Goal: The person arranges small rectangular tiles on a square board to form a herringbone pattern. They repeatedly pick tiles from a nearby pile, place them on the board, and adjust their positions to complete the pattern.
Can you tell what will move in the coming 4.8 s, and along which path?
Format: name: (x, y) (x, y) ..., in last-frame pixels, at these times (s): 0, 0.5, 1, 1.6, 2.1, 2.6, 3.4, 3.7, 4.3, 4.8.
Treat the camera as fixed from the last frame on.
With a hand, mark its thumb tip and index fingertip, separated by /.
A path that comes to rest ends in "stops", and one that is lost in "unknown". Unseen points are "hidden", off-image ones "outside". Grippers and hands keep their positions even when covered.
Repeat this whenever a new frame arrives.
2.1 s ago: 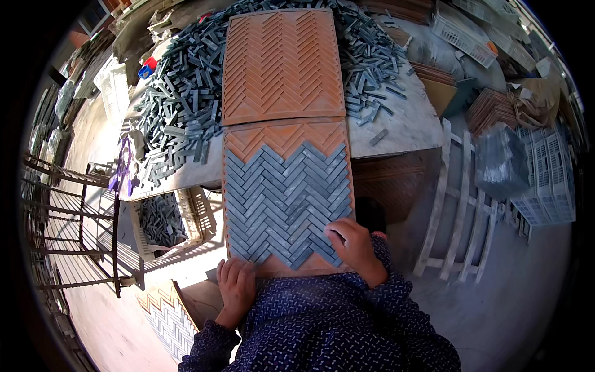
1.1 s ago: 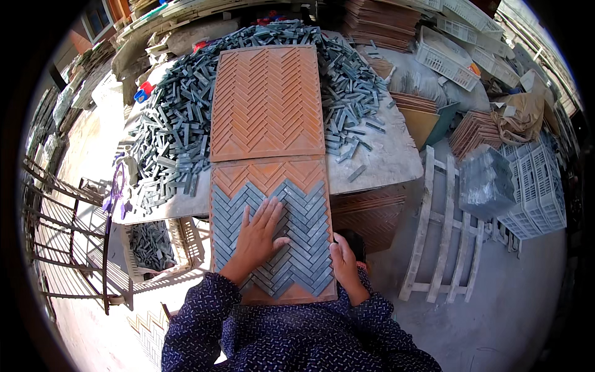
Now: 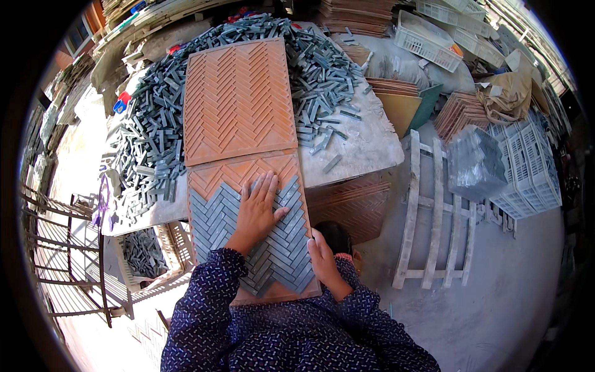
orange board with gray herringbone tiles: (249, 228) (253, 227) (256, 227) (270, 221) (266, 225) (267, 227) (245, 249) (220, 256) stops
left hand: (288, 209)/(275, 175) (314, 251)/(302, 213) (324, 268)/(311, 228) (266, 277)/(237, 248) (215, 260)/(218, 255) (225, 268)/(226, 263) (215, 307)/(240, 288) (184, 306)/(196, 287) (183, 309)/(191, 294) (187, 313)/(196, 300)
right hand: (309, 238)/(306, 228) (324, 230)/(302, 229) (331, 227)/(307, 226) (337, 224)/(317, 222) (338, 225)/(320, 219) (330, 227)/(318, 221) (300, 260)/(285, 254) (264, 291)/(252, 298) (266, 225)/(274, 206) (264, 239)/(255, 215)

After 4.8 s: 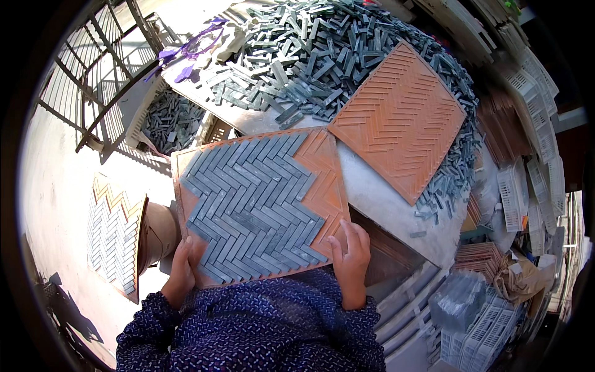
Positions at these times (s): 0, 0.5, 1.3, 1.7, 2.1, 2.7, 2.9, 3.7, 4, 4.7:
orange board with gray herringbone tiles: (260, 206) (263, 210) (262, 208) (261, 209) (257, 205) (261, 207) (261, 205) (247, 196) (252, 200) (260, 207)
small gray rectangular tile: (314, 249) (321, 236) (325, 255) (324, 255) (282, 268) (196, 187) hidden hidden hidden hidden
small gray rectangular tile: hidden hidden hidden hidden hidden hidden hidden (413, 209) (419, 220) (329, 238)
left hand: (189, 238)/(204, 228) (190, 241)/(205, 232) (190, 238)/(208, 230) (185, 236)/(201, 228) (264, 274)/(272, 247) (187, 182)/(203, 182) (120, 142)/(136, 132) (158, 188)/(167, 176) (161, 190)/(170, 182) (164, 200)/(168, 191)
right hand: (329, 240)/(345, 220) (321, 236)/(332, 227) (330, 279)/(331, 274) (327, 275)/(329, 270) (288, 293)/(287, 286) (291, 286)/(295, 279) (344, 260)/(349, 256) (415, 211)/(427, 208) (428, 232)/(424, 225) (338, 244)/(340, 235)

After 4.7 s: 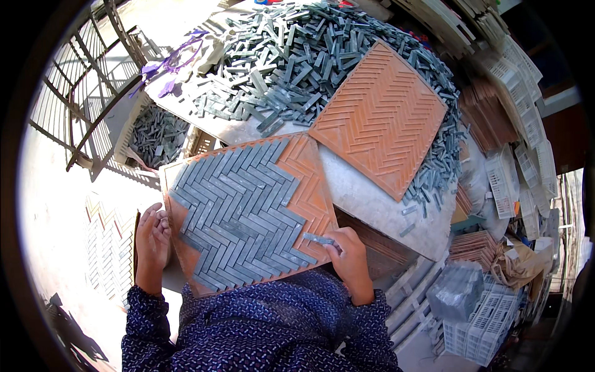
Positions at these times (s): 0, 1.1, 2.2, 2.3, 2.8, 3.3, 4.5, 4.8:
orange board with gray herringbone tiles: (249, 214) (249, 213) (247, 211) (247, 211) (250, 213) (237, 220) (88, 261) (85, 269)
small gray rectangular tile: (320, 240) (303, 256) (297, 258) (297, 258) (297, 258) (297, 258) hidden hidden
left hand: (155, 212)/(159, 204) (162, 214)/(166, 205) (147, 216)/(150, 208) (150, 217)/(151, 209) (172, 243)/(186, 237) (159, 236)/(178, 230) (109, 302)/(115, 289) (109, 305)/(115, 293)
right hand: (328, 244)/(328, 236) (305, 237)/(311, 219) (299, 236)/(309, 220) (301, 235)/(311, 220) (335, 234)/(340, 229) (326, 242)/(324, 239) (244, 208)/(247, 198) (250, 211)/(252, 201)

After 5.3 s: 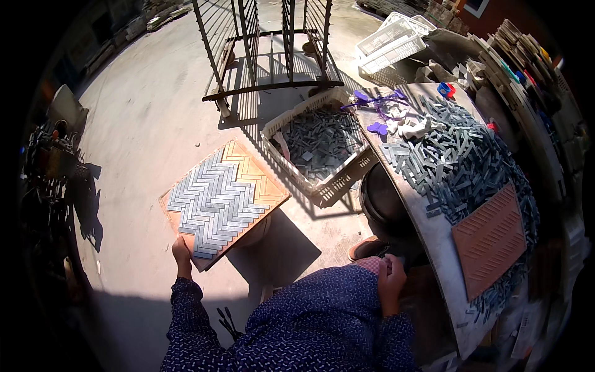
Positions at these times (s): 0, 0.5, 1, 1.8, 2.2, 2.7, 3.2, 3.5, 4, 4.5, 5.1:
orange board with gray herringbone tiles: (221, 203) (223, 209) (262, 212) stops
orange herringbone template board: (490, 240) (490, 240) (490, 240) (446, 294) (413, 308) (403, 292) (409, 290) (410, 289) (407, 288) (425, 291) (430, 291)
left hand: (179, 234)/(187, 237) (170, 240)/(178, 246) (156, 220)/(156, 222) (420, 280)/(419, 268) (378, 282)/(380, 276) (397, 240)/(400, 233) (483, 173)/(490, 159) (485, 214)/(495, 209) (476, 207)/(482, 194) (420, 282)/(422, 277) (421, 289)/(425, 284)
right hand: (382, 262)/(386, 255) (378, 265)/(382, 258) (450, 269)/(444, 260) (412, 338)/(417, 327) (384, 371)/(388, 358) (364, 357)/(357, 355) (389, 343)/(381, 343) (393, 340)/(385, 341) (373, 345)/(365, 349) (379, 337)/(375, 337) (387, 334)/(377, 333)

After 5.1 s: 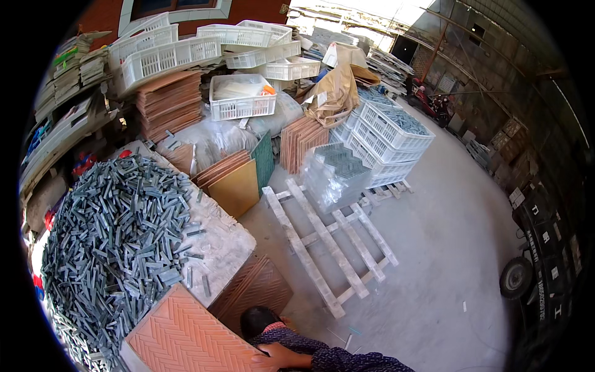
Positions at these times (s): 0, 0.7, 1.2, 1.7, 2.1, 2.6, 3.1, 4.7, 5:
orange herringbone template board: (189, 340) (205, 351) (215, 339) (213, 337) (218, 337) (199, 360) stops
bunch of loose gray tiles: hidden hidden hidden hidden hidden (132, 304) (127, 298) (191, 347) (193, 344)
left hand: (189, 361)/(184, 355) outside/(195, 370) outside (96, 276)/(84, 265) (115, 277)/(107, 267) (115, 310)/(97, 306) (109, 301)/(97, 293) (159, 350)/(148, 339) (119, 324)/(104, 324)
right hand: (252, 357)/(258, 355) (262, 353)/(261, 350) (279, 341)/(285, 342) (268, 334)/(271, 333) (269, 336)/(271, 336) (143, 290)/(137, 269) (124, 284)/(122, 266) (193, 352)/(166, 329) (166, 266)/(170, 240)

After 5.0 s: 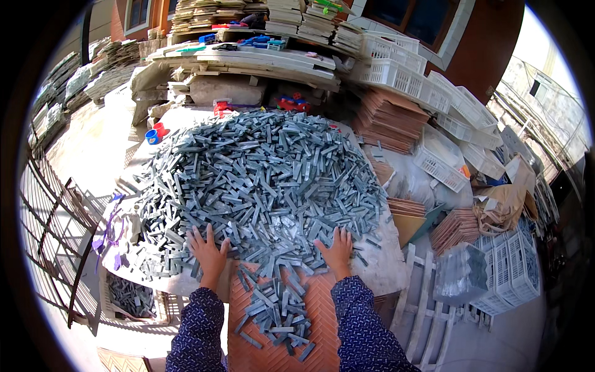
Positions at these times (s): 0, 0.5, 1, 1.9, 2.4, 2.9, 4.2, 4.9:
bunch of loose gray tiles: (277, 309) (278, 311) (276, 305) (276, 312) (277, 309) (288, 309) (283, 322) (283, 322)
left hand: (225, 240)/(209, 226) (256, 259)/(250, 242) (264, 266)/(256, 253) (269, 329)/(272, 308) (272, 329)/(269, 304) (279, 329)/(272, 305) (267, 364)/(269, 359) (277, 360)/(280, 346)
right hand: (317, 242)/(337, 227) (304, 244)/(318, 231) (271, 262)/(283, 244) (279, 348)/(278, 329) (276, 337)/(280, 315) (283, 324)/(286, 312) (308, 349)/(309, 344) (321, 362)/(328, 353)

